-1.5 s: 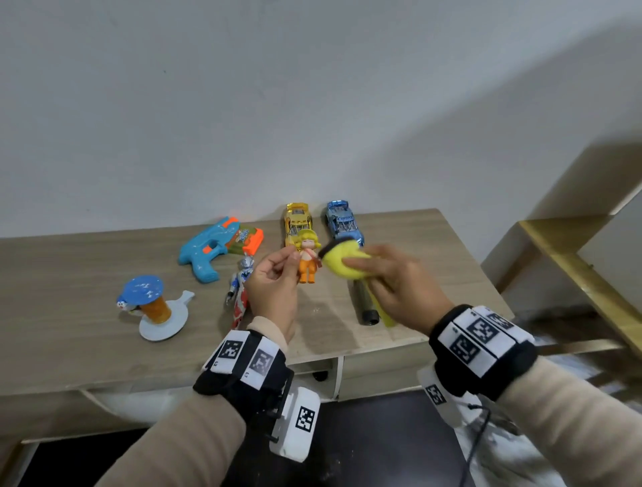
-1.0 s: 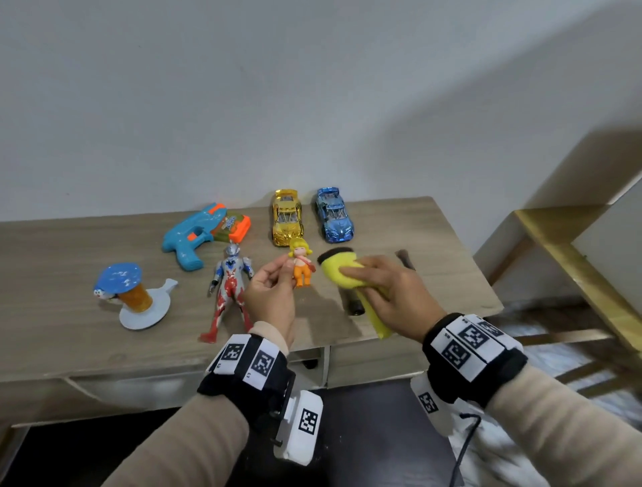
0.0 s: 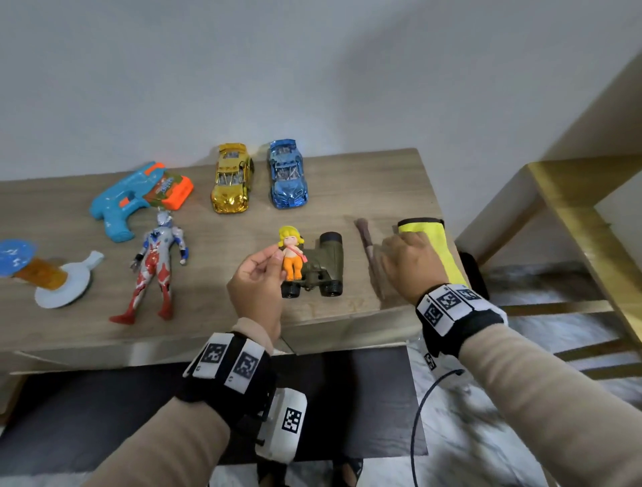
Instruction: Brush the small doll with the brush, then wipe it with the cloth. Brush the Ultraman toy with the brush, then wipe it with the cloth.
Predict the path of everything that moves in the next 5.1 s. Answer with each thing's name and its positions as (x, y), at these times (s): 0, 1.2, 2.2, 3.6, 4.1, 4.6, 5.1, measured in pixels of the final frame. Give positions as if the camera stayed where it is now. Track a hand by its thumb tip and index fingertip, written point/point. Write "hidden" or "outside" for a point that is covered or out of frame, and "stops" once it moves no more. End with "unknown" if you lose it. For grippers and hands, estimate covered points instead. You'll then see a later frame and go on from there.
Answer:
small doll with yellow hair and orange pants: (292, 254) (242, 271) stops
yellow cloth with black trim: (435, 246) (417, 256) stops
brown makeup brush: (369, 251) (209, 188) (119, 219) outside outside outside outside
silver, red and blue Ultraman figure: (156, 259) (156, 259) (160, 259) (69, 276) (8, 278) (19, 276) (37, 258)
left hand: (280, 254)/(276, 247) (195, 255)/(196, 257) (150, 273)/(144, 246) (84, 334)/outside (37, 338)/outside (37, 335)/outside (53, 318)/outside
right hand: (381, 253)/(389, 262) (225, 193)/(230, 193) (157, 232)/(145, 230) outside outside outside outside

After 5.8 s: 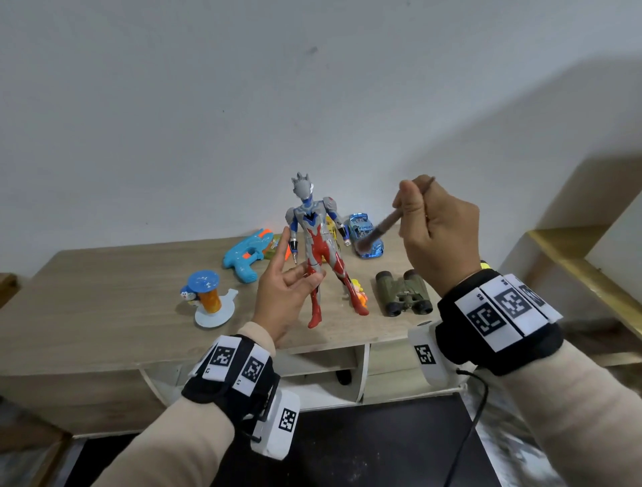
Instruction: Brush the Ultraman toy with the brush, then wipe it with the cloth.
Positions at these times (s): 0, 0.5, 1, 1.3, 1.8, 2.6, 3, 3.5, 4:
brown makeup brush: (389, 221) (370, 252) (370, 231) (368, 255) (371, 202) (402, 216) (427, 225) (440, 223) (444, 279)
silver, red and blue Ultraman figure: (318, 243) (316, 238) (306, 238) (302, 235) (319, 247) (336, 252) (341, 247) (369, 241) (397, 248)
left hand: (322, 276)/(289, 228) (323, 272)/(283, 226) (321, 275)/(291, 237) (315, 270)/(278, 236) (322, 288)/(283, 232) (337, 290)/(302, 234) (344, 283)/(314, 229) (370, 276)/(341, 226) (407, 278)/(370, 237)
right hand: (407, 180)/(399, 206) (386, 212)/(376, 236) (399, 209)/(380, 230) (395, 220)/(374, 244) (407, 195)/(380, 198) (439, 178)/(411, 203) (463, 188)/(436, 210) (477, 212)/(464, 216) (464, 305)/(464, 300)

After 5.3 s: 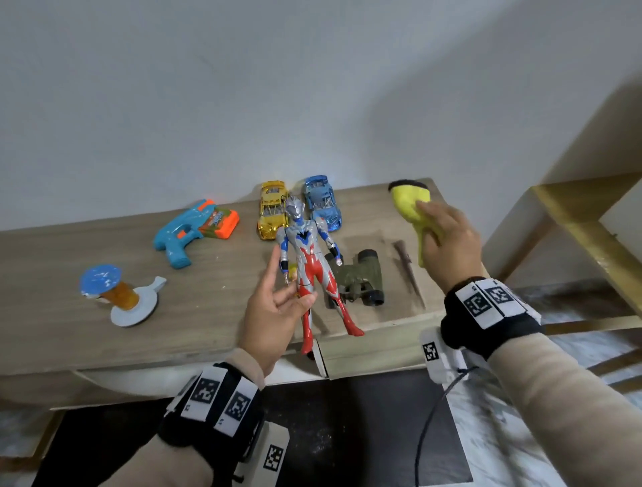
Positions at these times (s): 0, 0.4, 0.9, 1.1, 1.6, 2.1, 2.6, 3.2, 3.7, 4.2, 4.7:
yellow cloth with black trim: (414, 211) (254, 272) (139, 312) (109, 351) (156, 323) (155, 291) (223, 266) (208, 210) (268, 318) (238, 256) (217, 238)
silver, red and blue Ultraman figure: (309, 263) (241, 240) (141, 236) (122, 252) (91, 263) (124, 305) (183, 295) (201, 272) (181, 258) (183, 257) (216, 259)
left hand: (313, 299)/(275, 247) (252, 288)/(213, 232) (155, 283)/(101, 221) (134, 292)/(79, 231) (105, 304)/(46, 241) (140, 339)/(95, 267) (159, 265)/(154, 220) (161, 221)/(167, 198) (120, 209)/(126, 187) (118, 207)/(135, 186) (193, 212)/(168, 200)
right hand: (431, 233)/(420, 208) (292, 300)/(260, 296) (170, 331)/(155, 326) (156, 341)/(113, 342) (195, 326)/(143, 328) (122, 293)/(140, 249) (206, 279)/(221, 241) (212, 233)/(201, 176) (293, 296)/(255, 304) (255, 264)/(232, 262) (224, 250)/(214, 205)

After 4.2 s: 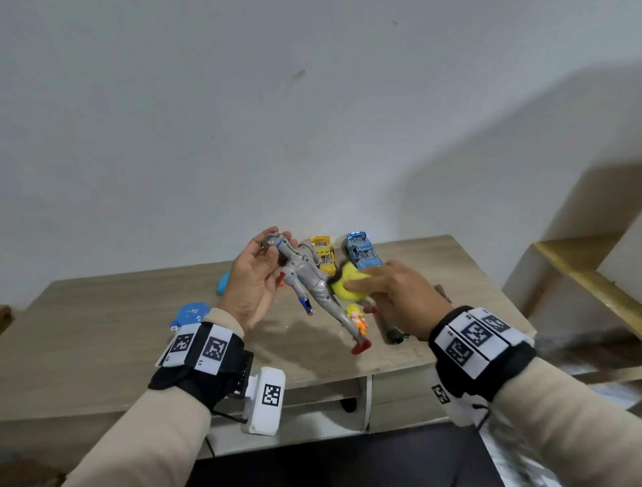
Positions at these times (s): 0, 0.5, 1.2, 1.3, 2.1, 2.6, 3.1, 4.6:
yellow cloth with black trim: (352, 283) (349, 266) (398, 271) (405, 270) (495, 290) (477, 294) (494, 308) (494, 308)
brown makeup brush: (442, 293) (442, 293) (442, 293) (442, 293) (442, 293) (442, 293) (448, 294) (318, 265)
silver, red and blue Ultraman figure: (313, 283) (335, 285) (366, 297) (373, 292) (389, 285) (394, 295) (378, 300) (300, 328)
left hand: (278, 244)/(278, 231) (318, 250)/(303, 240) (357, 280)/(343, 254) (374, 297)/(353, 260) (402, 290)/(367, 266) (404, 303)/(375, 280) (391, 302)/(356, 285) (275, 308)/(260, 308)
right hand: (365, 290)/(343, 289) (350, 276)/(345, 243) (381, 272)/(377, 258) (388, 267)/(383, 255) (501, 301)/(501, 279) (473, 307)/(476, 297) (452, 303)/(448, 297) (335, 259)/(332, 262)

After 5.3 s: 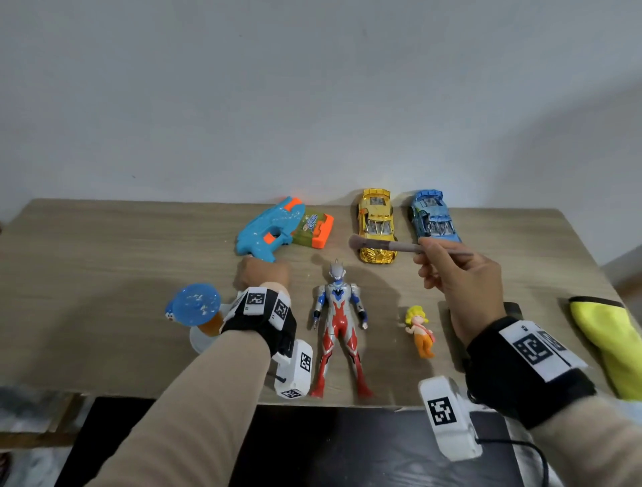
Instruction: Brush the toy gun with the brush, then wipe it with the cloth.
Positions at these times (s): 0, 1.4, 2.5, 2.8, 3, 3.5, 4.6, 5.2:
brown makeup brush: (403, 247) (537, 333) hidden hidden hidden hidden outside hidden
blue and orange toy water gun: (279, 225) (327, 251) (357, 431) (369, 431) (371, 437) (376, 437) (399, 455) (399, 456)
left hand: (276, 263)/(260, 266) (276, 342)/(253, 298) outside outside outside outside outside outside
right hand: (428, 241)/(417, 242) (602, 334)/(570, 331) unknown

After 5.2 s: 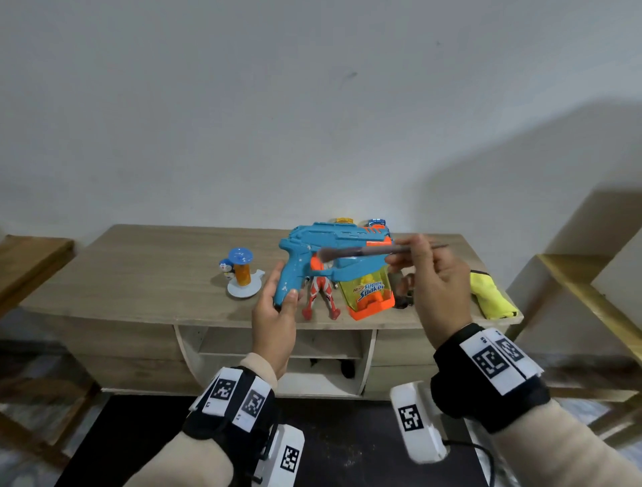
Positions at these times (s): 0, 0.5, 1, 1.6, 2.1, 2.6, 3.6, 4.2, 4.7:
brown makeup brush: (376, 250) (382, 236) (379, 237) (313, 271) (334, 273) (344, 291) (383, 257) (376, 275) (459, 274)
blue and orange toy water gun: (336, 247) (336, 250) (333, 252) (329, 247) (329, 254) (332, 248) (326, 247) (330, 230) (386, 235)
left hand: (294, 288)/(284, 257) (294, 289)/(282, 259) (291, 289)/(280, 262) (290, 288)/(281, 267) (293, 286)/(277, 266) (288, 289)/(276, 264) (280, 286)/(270, 260) (292, 268)/(286, 249) (360, 265)/(348, 251)
right hand: (417, 236)/(398, 245) (419, 227)/(397, 233) (409, 227)/(388, 233) (340, 255)/(324, 264) (351, 258)/(337, 269) (375, 259)/(358, 275) (427, 238)/(400, 254) (397, 301)/(397, 296) (465, 294)/(466, 295)

